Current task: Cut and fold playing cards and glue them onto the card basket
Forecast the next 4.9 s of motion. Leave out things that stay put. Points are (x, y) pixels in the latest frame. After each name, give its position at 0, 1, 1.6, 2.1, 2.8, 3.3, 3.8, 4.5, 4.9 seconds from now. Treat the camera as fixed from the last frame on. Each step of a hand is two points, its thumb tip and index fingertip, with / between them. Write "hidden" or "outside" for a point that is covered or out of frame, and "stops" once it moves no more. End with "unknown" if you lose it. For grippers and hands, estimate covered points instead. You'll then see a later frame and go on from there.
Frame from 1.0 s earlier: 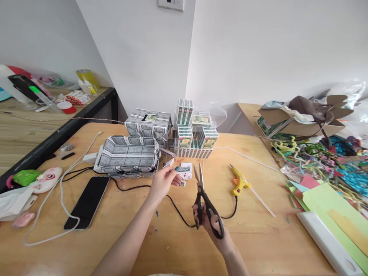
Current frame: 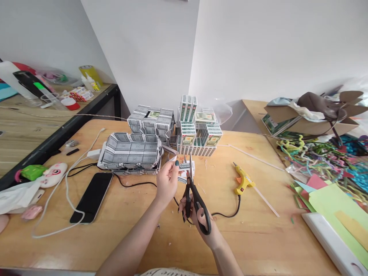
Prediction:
black-handled scissors: (194, 198) (193, 195) (193, 193) (193, 193) (194, 190) (209, 185) (212, 186) (212, 187) (208, 188)
small patterned card piece: (182, 179) (182, 179) (182, 179) (182, 179) (182, 179) (182, 179) (182, 179) (182, 176) (183, 168)
left hand: (179, 165)/(181, 168) (180, 166)/(180, 174) (180, 166)/(181, 173) (180, 166)/(181, 173) (182, 166)/(184, 172) (177, 170)/(178, 178) (179, 182)/(179, 176) (179, 178)/(183, 178) (181, 171)/(182, 167)
right hand: (198, 212)/(185, 202) (195, 210)/(185, 198) (195, 206)/(185, 200) (194, 201)/(188, 205) (191, 197)/(190, 203) (212, 187)/(204, 190) (217, 185)/(208, 189) (216, 187)/(207, 192) (212, 189)/(203, 193)

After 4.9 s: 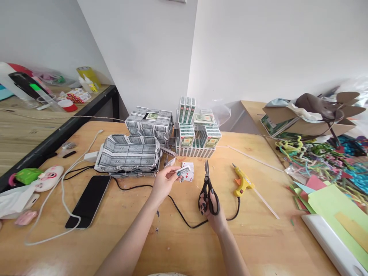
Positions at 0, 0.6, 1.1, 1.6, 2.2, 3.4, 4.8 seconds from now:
black-handled scissors: (208, 190) (195, 201) (194, 201) (193, 200) (195, 200) (210, 178) (215, 184)
left hand: (180, 174)/(181, 169) (176, 168)/(176, 165) (179, 170)/(179, 166) (180, 171)/(180, 168) (183, 170)/(182, 167) (178, 180)/(180, 179) (182, 172)/(181, 172)
right hand: (211, 192)/(202, 196) (198, 214)/(189, 212) (197, 213)/(189, 213) (196, 212)/(190, 213) (196, 209)/(191, 212) (214, 186)/(215, 185) (194, 166)/(194, 166)

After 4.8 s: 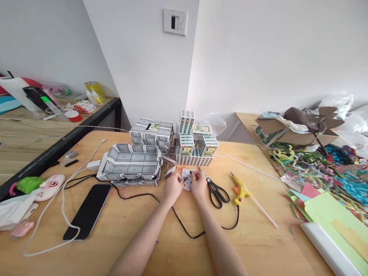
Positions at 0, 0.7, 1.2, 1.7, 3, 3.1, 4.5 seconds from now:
small patterned card piece: (186, 181) (183, 175) (185, 177) (186, 178) (194, 169) stops
left hand: (182, 180)/(181, 181) (182, 179)/(179, 179) (182, 180)/(184, 176) (184, 180)/(184, 180) (190, 189)/(194, 186) (189, 189)/(194, 185) (174, 176)/(175, 168)
right hand: (194, 174)/(193, 174) (189, 176)/(187, 175) (186, 177)/(185, 178) (188, 177)/(186, 178) (198, 173)/(195, 167) (198, 172)/(196, 167) (194, 172)/(192, 172)

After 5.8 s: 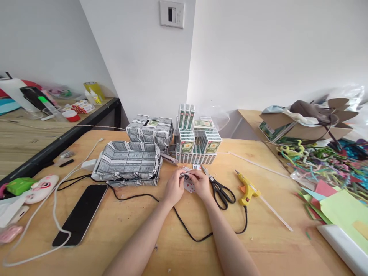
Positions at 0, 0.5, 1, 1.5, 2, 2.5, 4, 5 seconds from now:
stack of cut card strips: (185, 172) (184, 174) (182, 174) (173, 173) (172, 173) (172, 172) (170, 174) (170, 174)
single patterned card strip: hidden hidden hidden (189, 172) (188, 173) (188, 173) (188, 173) (196, 167)
left hand: (183, 179)/(185, 172) (186, 180)/(183, 169) (184, 178)/(180, 167) (175, 174)/(173, 166) (174, 176)/(173, 165) (176, 175)/(174, 164) (182, 178)/(184, 175) (139, 176)/(142, 167)
right hand: (189, 175)/(186, 175) (187, 177)/(190, 179) (192, 173)/(193, 175) (197, 169)/(197, 171) (196, 169)/(196, 171) (195, 169)/(195, 172) (193, 173)/(194, 172) (200, 171)/(201, 171)

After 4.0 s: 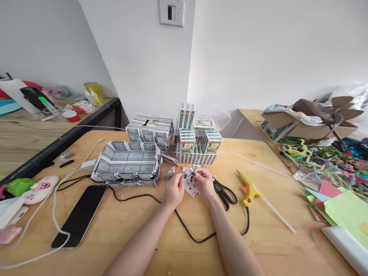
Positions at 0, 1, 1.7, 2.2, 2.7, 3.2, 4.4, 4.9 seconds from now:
open playing-card basket: (127, 161) (129, 160) (132, 171) (180, 229) (183, 213) (186, 212) (222, 229) (223, 229)
single patterned card strip: (189, 173) (197, 167) (196, 168) (198, 168) (201, 167) (201, 167) hidden hidden
left hand: (183, 178)/(185, 175) (139, 176)/(142, 167) (124, 174)/(129, 164) (176, 221)/(183, 215) (187, 199)/(187, 194) (190, 198)/(191, 192) (197, 189)/(193, 177) (194, 195)/(194, 180)
right hand: (194, 174)/(195, 173) (201, 171)/(202, 171) (201, 171)/(201, 172) (205, 167)/(207, 163) (195, 210)/(192, 193) (199, 212)/(195, 200) (245, 236)/(252, 239) (248, 240)/(256, 244)

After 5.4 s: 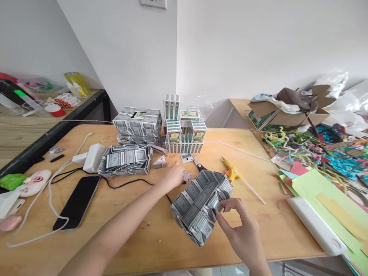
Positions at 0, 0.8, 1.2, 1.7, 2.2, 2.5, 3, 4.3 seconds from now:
open playing-card basket: (202, 205) (201, 206) (198, 201) (189, 179) (183, 181) stops
red-suit playing card: (186, 177) (185, 176) (176, 176) (132, 183) (139, 180) (135, 176) (140, 170) (131, 168)
left hand: (183, 180)/(181, 176) (179, 178)/(180, 177) (174, 178)/(176, 178) (140, 189)/(144, 184) (146, 189)/(149, 184) (147, 187)/(149, 183) (151, 182)/(152, 177) (148, 171)/(150, 169)
right hand: (221, 212)/(227, 215) (219, 214)/(225, 218) (212, 203)/(220, 208) (190, 195)/(192, 202) (210, 189)/(211, 193) (210, 180)/(211, 179) (211, 168)/(211, 167) (195, 157)/(192, 157)

